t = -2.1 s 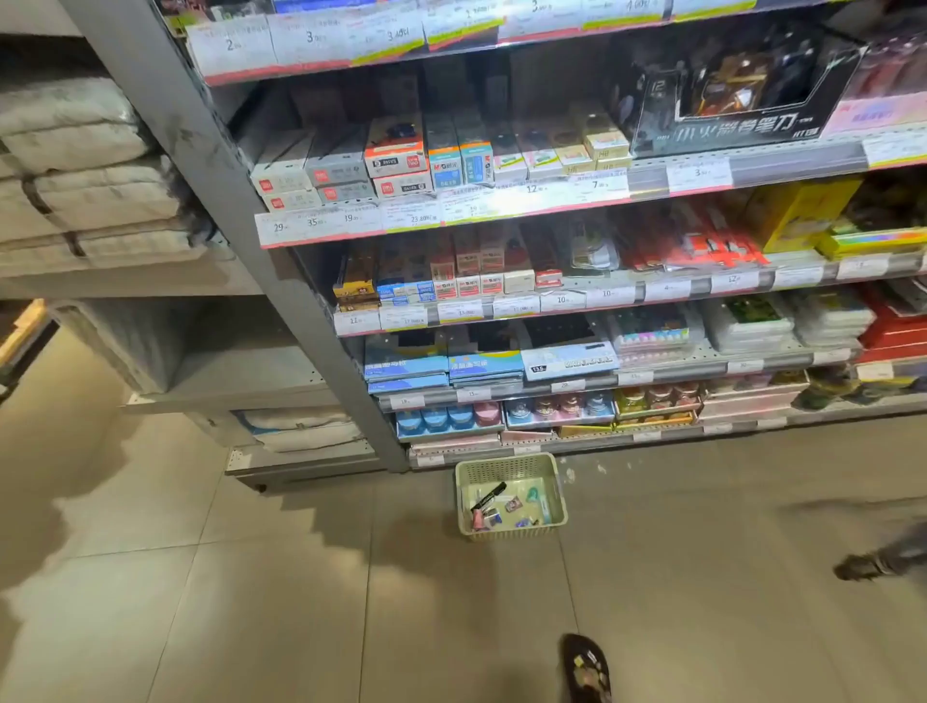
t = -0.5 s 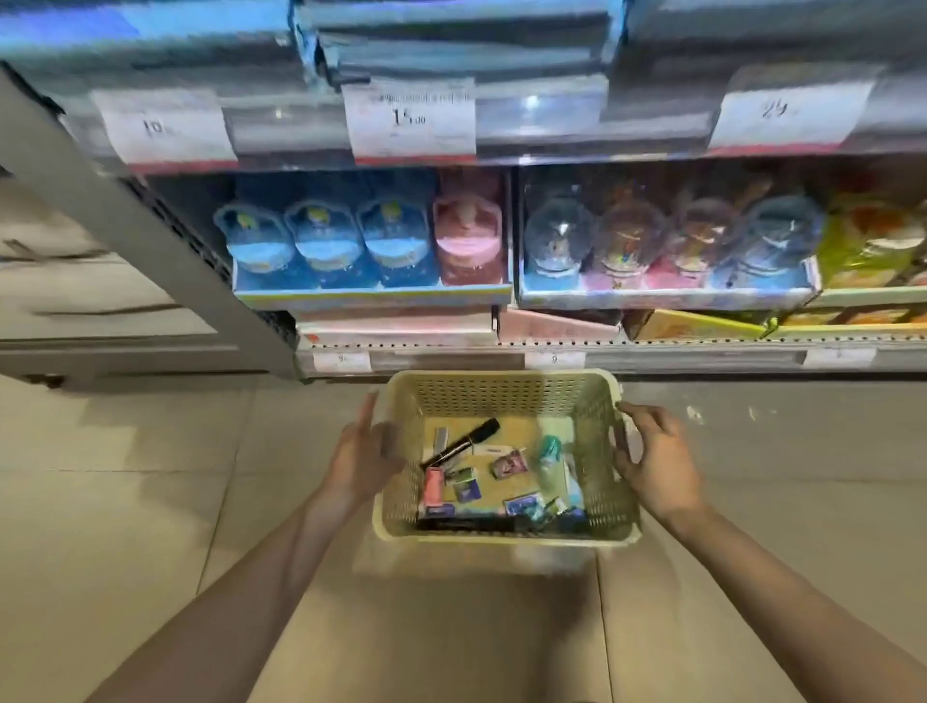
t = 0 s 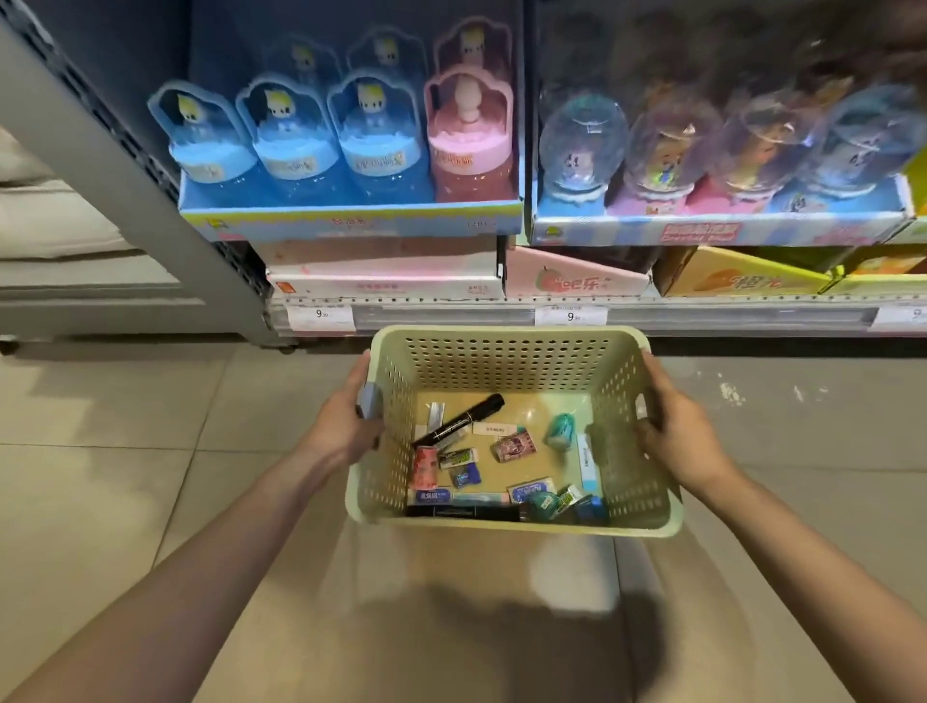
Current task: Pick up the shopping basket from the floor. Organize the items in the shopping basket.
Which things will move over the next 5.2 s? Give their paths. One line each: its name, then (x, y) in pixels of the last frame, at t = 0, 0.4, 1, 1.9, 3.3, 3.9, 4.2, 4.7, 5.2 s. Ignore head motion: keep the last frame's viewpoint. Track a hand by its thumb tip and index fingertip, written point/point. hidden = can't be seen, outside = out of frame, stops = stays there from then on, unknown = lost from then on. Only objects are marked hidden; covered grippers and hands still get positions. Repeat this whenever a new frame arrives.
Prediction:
green plastic shopping basket: (511, 432) (550, 449) (557, 447) (548, 444) (549, 449) stops
black marker pen: (459, 420) (459, 420) (459, 420) (476, 436) (560, 411) (545, 422) stops
black marker pen: (465, 512) (465, 512) (465, 512) (465, 512) (465, 512) (465, 512) (465, 512) (494, 516) (495, 520)
left hand: (380, 424)/(374, 347) (423, 437)/(419, 363) (430, 427)/(404, 363) stops
right hand: (640, 422)/(642, 344) (683, 438)/(678, 356) (591, 396)/(584, 383) (505, 426)/(490, 410) (603, 409)/(592, 406) (527, 465)/(527, 469) (521, 523)/(513, 514) (511, 530)/(518, 525) (513, 527)/(520, 525)

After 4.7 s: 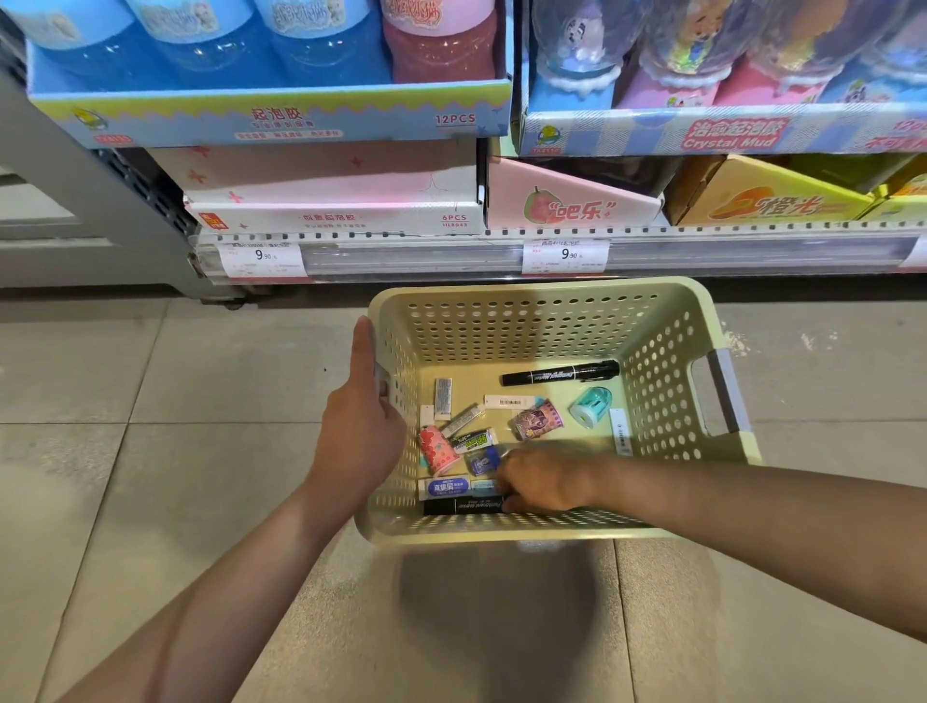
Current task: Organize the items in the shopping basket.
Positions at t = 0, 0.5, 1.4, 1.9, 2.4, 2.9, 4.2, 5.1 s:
black marker pen: (479, 504) (479, 505) (515, 390) (539, 384) (549, 380) (548, 380) hidden (563, 380)
pink cup-shaped item with cartoon print: (536, 420) (536, 420) (536, 420) (536, 420) (536, 420) (536, 420) (506, 399) (476, 369)
right hand: (497, 502)/(504, 495) (500, 499)/(507, 495) (540, 395)/(534, 390) (574, 375)/(573, 376) (593, 379)/(584, 375) (592, 370)/(580, 363) (515, 409)/(514, 390) (515, 396)/(496, 381)

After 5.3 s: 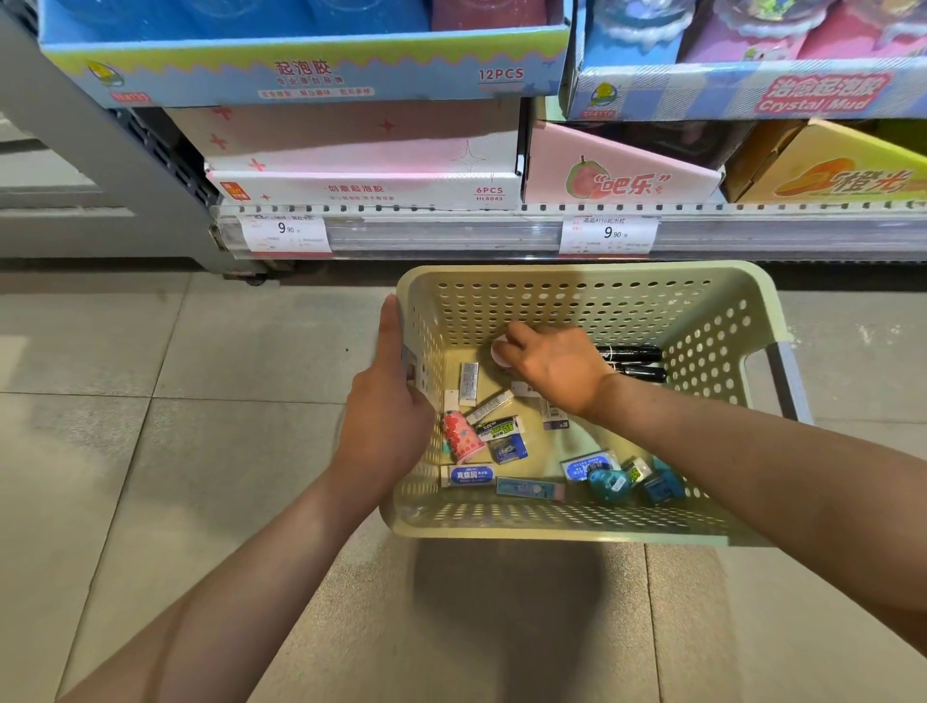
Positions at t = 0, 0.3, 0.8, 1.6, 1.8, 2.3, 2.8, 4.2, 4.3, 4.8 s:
coral pink cup-shaped item: (461, 436) (461, 436) (462, 442) (476, 393) (476, 353) (486, 357) (491, 363) (496, 375) stops
right hand: (540, 382)/(520, 363) (504, 391)/(492, 353) (471, 453)/(442, 407) (465, 412)/(451, 373) (469, 371)/(455, 327) (493, 360)/(484, 349) (526, 405)/(502, 370) (549, 396)/(511, 361) (546, 387)/(511, 354) (530, 386)/(502, 346)

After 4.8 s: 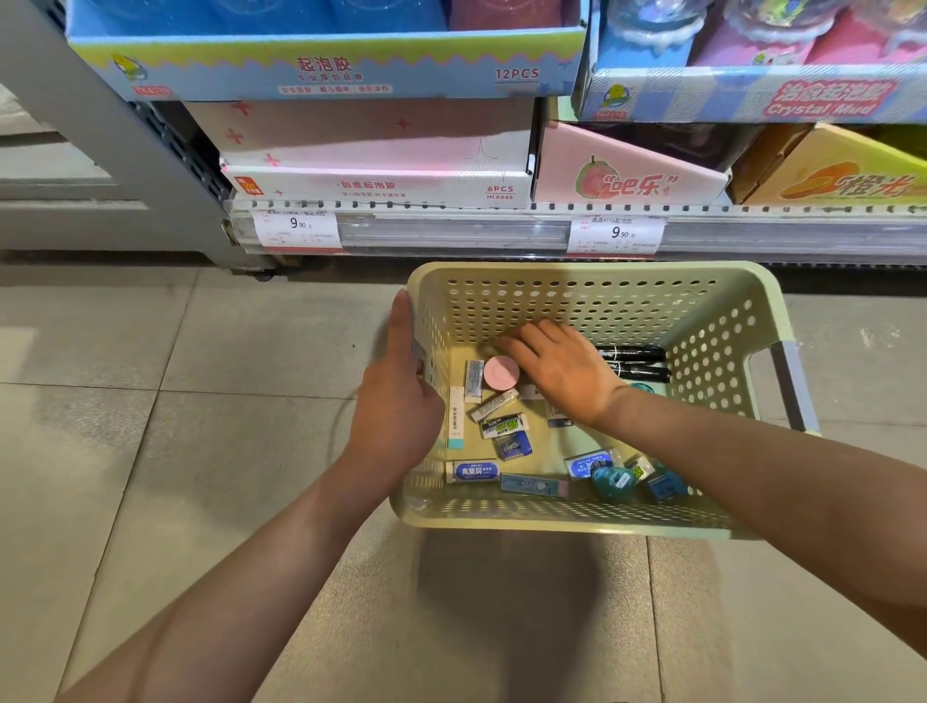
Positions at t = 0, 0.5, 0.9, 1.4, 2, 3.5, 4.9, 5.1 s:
coral pink cup-shaped item: (501, 373) (496, 371) (497, 355) (499, 350) (507, 351) stops
dark blue pencil sharpener: (513, 445) (513, 445) (513, 445) (513, 445) hidden (514, 437) (505, 381) (505, 381)
right hand: (535, 384)/(508, 345) (508, 388)/(492, 369) (512, 370)/(506, 357) (526, 369)/(507, 352) (492, 449)/(487, 433) (508, 458)/(506, 433) (532, 395)/(517, 383) (525, 388)/(504, 376)

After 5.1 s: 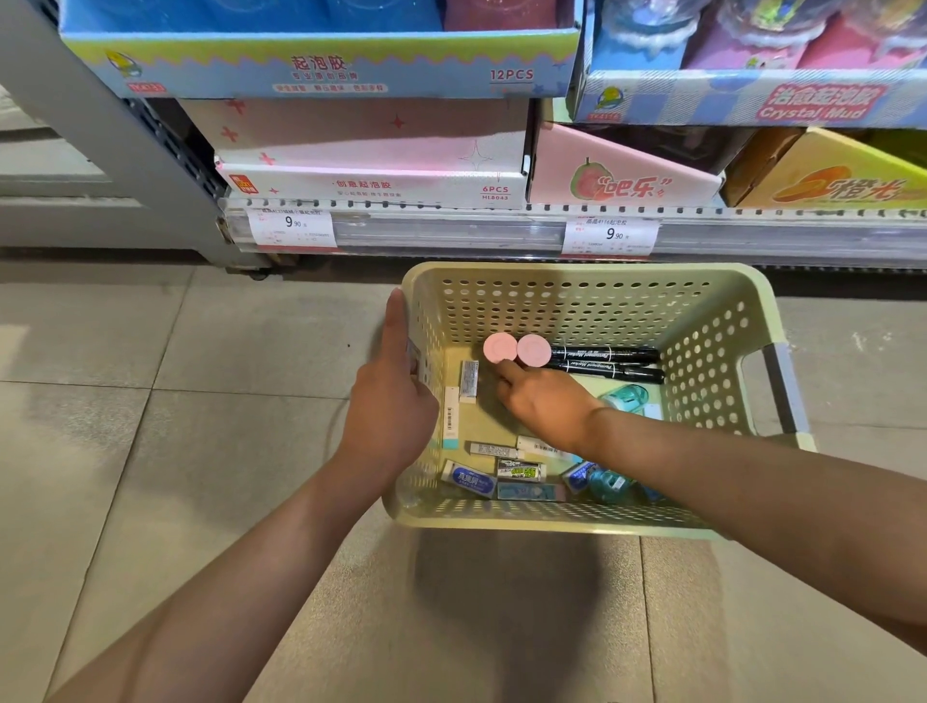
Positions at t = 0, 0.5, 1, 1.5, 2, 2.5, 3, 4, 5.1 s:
light blue pencil sharpener: (653, 493) (653, 493) (653, 493) (653, 493) (662, 488) (669, 483) (560, 404) (539, 391) (536, 394)
right hand: (519, 388)/(499, 377) (548, 405)/(521, 393) (582, 424)/(573, 423) (615, 450)/(607, 445) unknown

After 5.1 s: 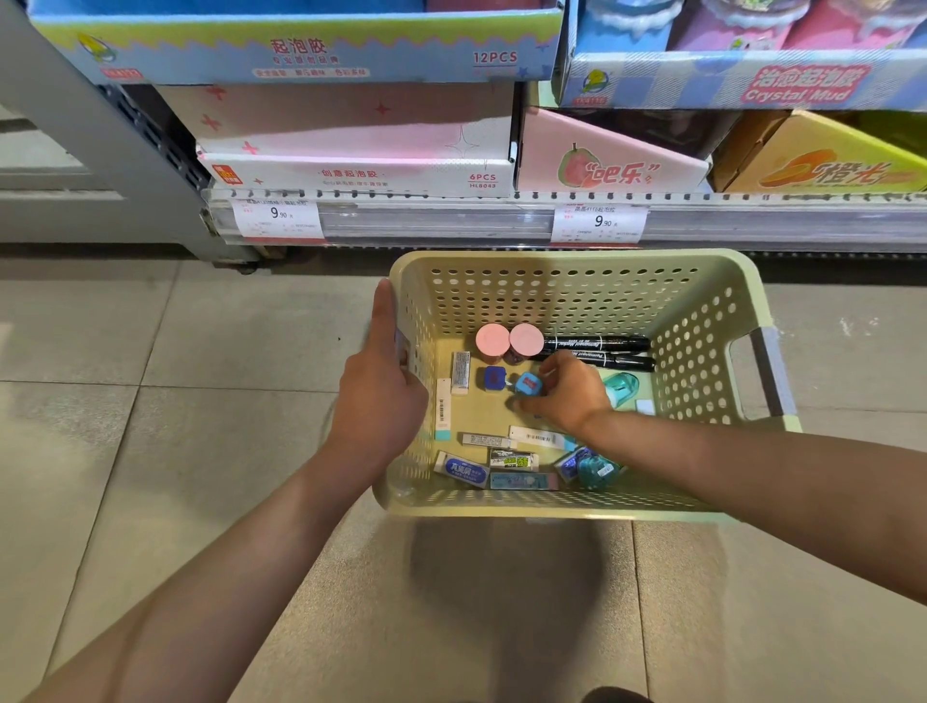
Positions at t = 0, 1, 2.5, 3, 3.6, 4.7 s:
teal translucent pencil sharpener: (597, 471) (597, 471) (571, 375) stops
teal translucent pencil sharpener: (620, 387) (620, 387) hidden hidden (611, 390) (604, 377)
right hand: (510, 401)/(537, 376) (524, 411)/(541, 386) (567, 392)/(565, 359) (568, 387)/(560, 354) (600, 401)/(621, 370) (605, 393)/(598, 361)

